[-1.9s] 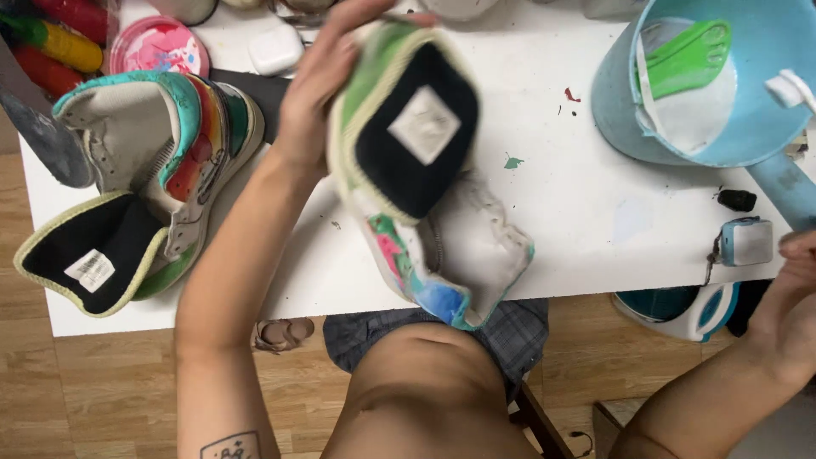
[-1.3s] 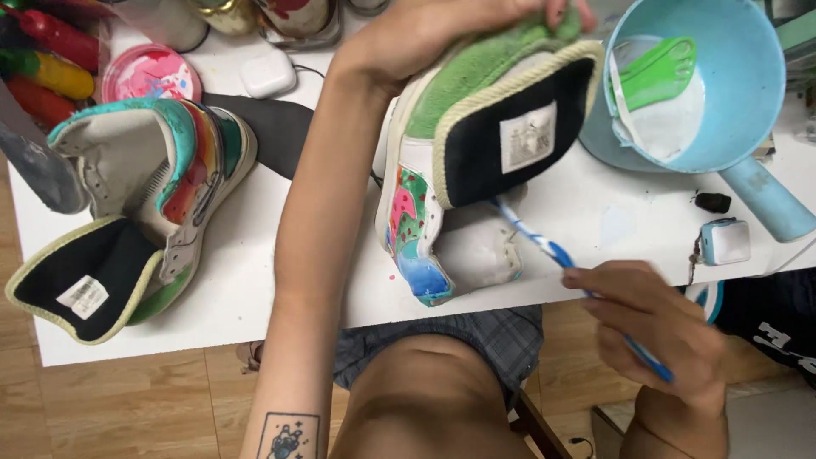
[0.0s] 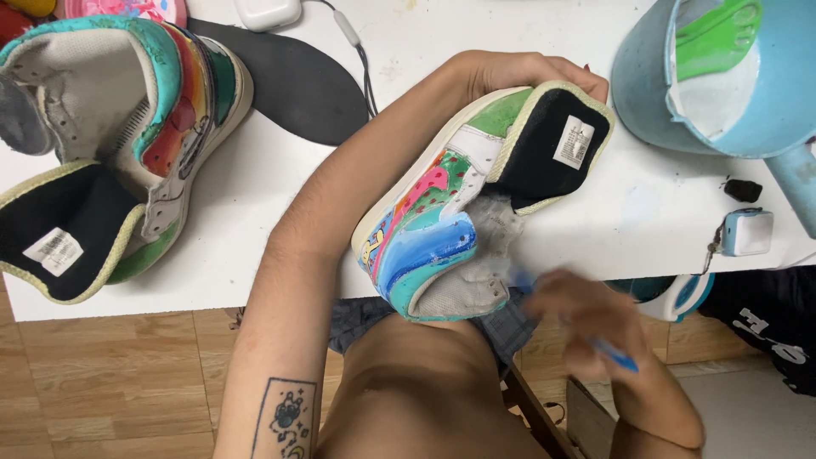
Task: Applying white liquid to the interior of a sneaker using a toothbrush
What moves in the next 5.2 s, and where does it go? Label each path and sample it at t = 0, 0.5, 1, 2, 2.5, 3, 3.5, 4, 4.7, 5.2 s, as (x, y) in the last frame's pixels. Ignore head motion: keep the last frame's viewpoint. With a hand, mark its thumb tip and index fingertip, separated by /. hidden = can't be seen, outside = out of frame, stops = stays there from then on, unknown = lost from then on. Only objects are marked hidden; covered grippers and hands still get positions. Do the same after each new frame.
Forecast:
blue and white toothbrush: (561, 306) (541, 279) (572, 275) (584, 275) (556, 266) (561, 274) (579, 284) (621, 279) (555, 271) (511, 272)
left hand: (582, 109)/(578, 118) (580, 100)/(585, 117) (577, 108)/(592, 122) (564, 101)/(564, 114) (554, 102)/(557, 104) (552, 107)/(547, 93) (554, 105)/(550, 95) (556, 107)/(552, 112) (553, 109)/(548, 109) (552, 101)/(547, 98)
right hand: (569, 342)/(533, 314) (555, 319)/(539, 301) (668, 341)/(593, 300) (666, 317)/(653, 294) (591, 289)/(599, 295) (596, 288)/(615, 304) (580, 310)/(610, 330) (676, 279)/(615, 290) (604, 362)/(550, 288) (489, 387)/(511, 316)

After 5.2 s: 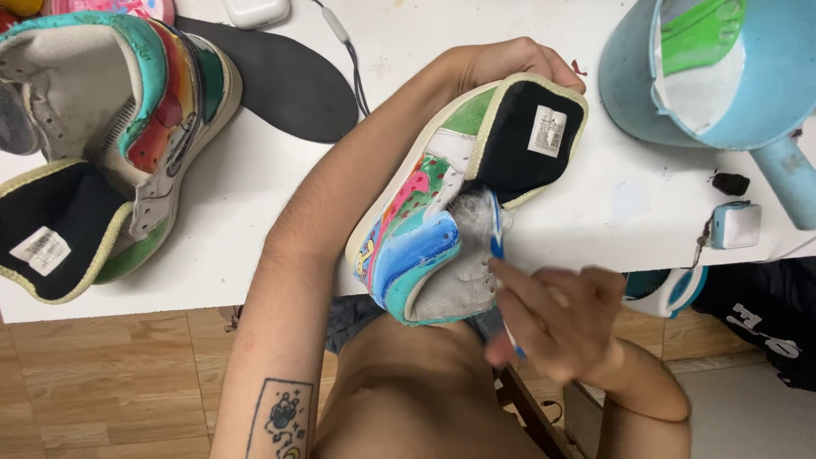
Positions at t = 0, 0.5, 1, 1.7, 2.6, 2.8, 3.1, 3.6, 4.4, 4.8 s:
painted high-top sneaker with blue and pink side: (459, 201) (462, 168) stops
blue and white toothbrush: (501, 265) (498, 232) (491, 236) (489, 227) hidden hidden hidden hidden (499, 203) (480, 235)
left hand: (540, 98)/(536, 95) (543, 40)/(534, 56) (540, 38)/(534, 50) (546, 45)/(535, 55) (540, 51)/(547, 69) (544, 52)/(547, 69) (541, 53)/(541, 61) (537, 51)/(553, 71) (535, 50)/(537, 60) (534, 59)/(531, 59)
right hand: (481, 380)/(502, 310) (482, 343)/(492, 282) (482, 331)/(496, 273) (488, 303)/(497, 267) (436, 336)/(462, 290) (450, 274)/(464, 239) (439, 335)/(455, 291) (454, 322)/(469, 273) (466, 240)/(482, 234) (439, 356)/(468, 310)

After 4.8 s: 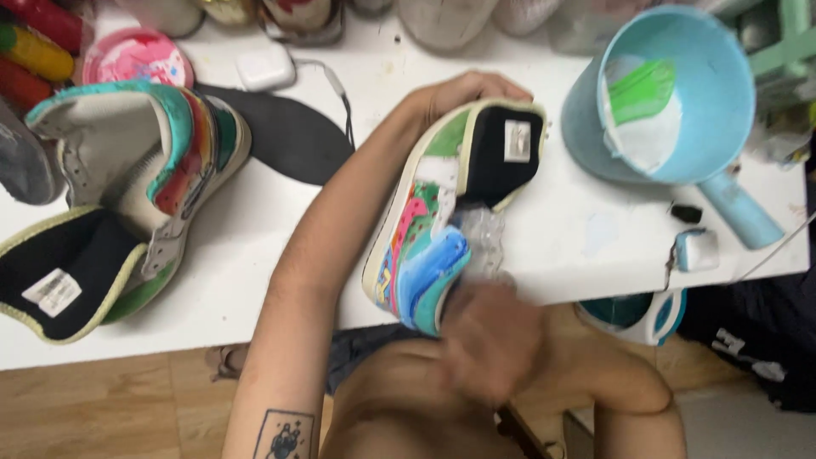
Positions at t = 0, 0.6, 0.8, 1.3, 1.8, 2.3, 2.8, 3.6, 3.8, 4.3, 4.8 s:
painted high-top sneaker with blue and pink side: (446, 214) (447, 219) (445, 219) (448, 218) (447, 220) (448, 219) (448, 223) (446, 228) stops
blue and white toothbrush: (464, 265) (483, 249) (478, 263) (478, 291) (515, 259) (540, 246) (541, 239) (519, 235) (542, 214) (533, 219) (513, 238)
left hand: (501, 118)/(499, 118) (500, 112)/(503, 124) (500, 112)/(514, 131) (498, 114)/(506, 127) (500, 115)/(512, 130) (498, 116)/(514, 133) (499, 115)/(504, 129) (501, 143)/(511, 148) (501, 142)/(507, 148) (499, 142)/(501, 142) (507, 140)/(517, 147)
right hand: (433, 375)/(458, 335) (458, 346)/(482, 318) (458, 371)/(472, 326) (468, 395)/(480, 340) (531, 308)/(519, 284) (605, 254)/(603, 248) (605, 226)/(606, 219) (583, 214)/(564, 215) (616, 209)/(598, 203) (576, 212)/(560, 216) (547, 227)/(556, 230)

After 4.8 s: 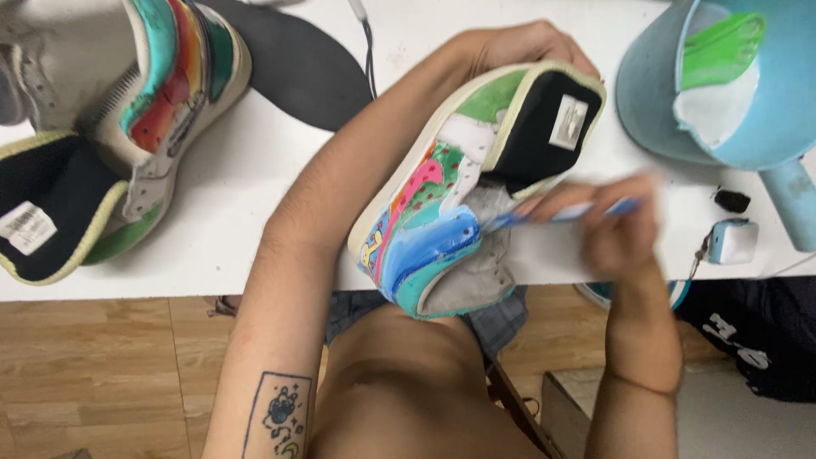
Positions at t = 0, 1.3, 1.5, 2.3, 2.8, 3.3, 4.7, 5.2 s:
painted high-top sneaker with blue and pink side: (467, 194) (460, 199) (460, 198) (469, 191) (468, 196) (468, 197) (543, 245) (543, 245)
blue and white toothbrush: (555, 214) (798, 145) (764, 158) (658, 225) (591, 268) (614, 295) (546, 258) (478, 192)
left hand: (561, 95)/(570, 105) (543, 86)/(578, 110) (540, 86)/(581, 106) (547, 99)/(556, 104) (543, 108)/(557, 116) (552, 101)/(566, 117) outside outside
right hand: (599, 207)/(608, 211) outside (755, 138)/(781, 150) unknown

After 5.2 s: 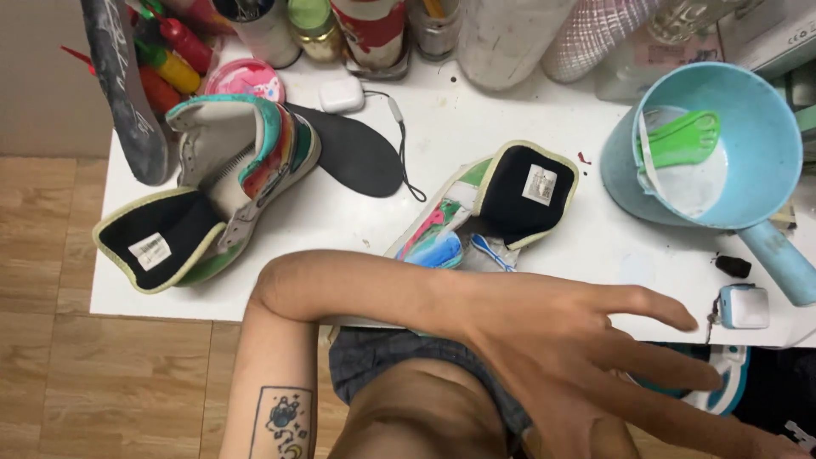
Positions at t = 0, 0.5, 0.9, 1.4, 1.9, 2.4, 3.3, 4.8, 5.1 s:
painted high-top sneaker with blue and pink side: (478, 223) (478, 223) (487, 244) (508, 213) (506, 220) (501, 217) (506, 209) stops
blue and white toothbrush: (495, 255) (538, 301) (538, 297) (509, 271) (537, 296) (518, 287) (544, 285) (575, 276) (567, 270)
left hand: outside/(702, 433) (534, 216)/(530, 113) (545, 186)/(560, 143) (581, 165)/(599, 152) (582, 182)/(600, 174) (581, 182)/(605, 180) (577, 169)/(595, 161) (566, 157)/(594, 187) (570, 162)/(589, 186)
right hand: (550, 319)/(543, 320) (573, 350)/(569, 350) (544, 331)/(546, 337) (501, 319)/(504, 322) (581, 344)/(565, 326) (593, 325)/(563, 315) (616, 317)/(578, 309) (639, 309)/(617, 295) (632, 298)/(620, 295)

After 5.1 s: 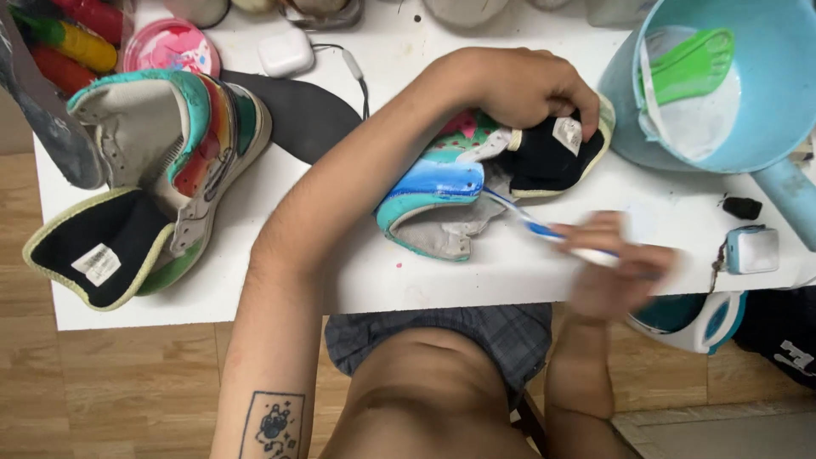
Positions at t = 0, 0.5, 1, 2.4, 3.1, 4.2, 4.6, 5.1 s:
blue and white toothbrush: (566, 241) (576, 239) (582, 252) (517, 239) (519, 238) (532, 245) (574, 234) (598, 229)
right hand: (641, 271)/(626, 266) (594, 268)/(610, 285) (633, 305)/(615, 300) (509, 308)/(522, 307) (557, 297)/(557, 312) (585, 279)/(578, 284) (633, 263)/(623, 273) (680, 272)/(645, 257)

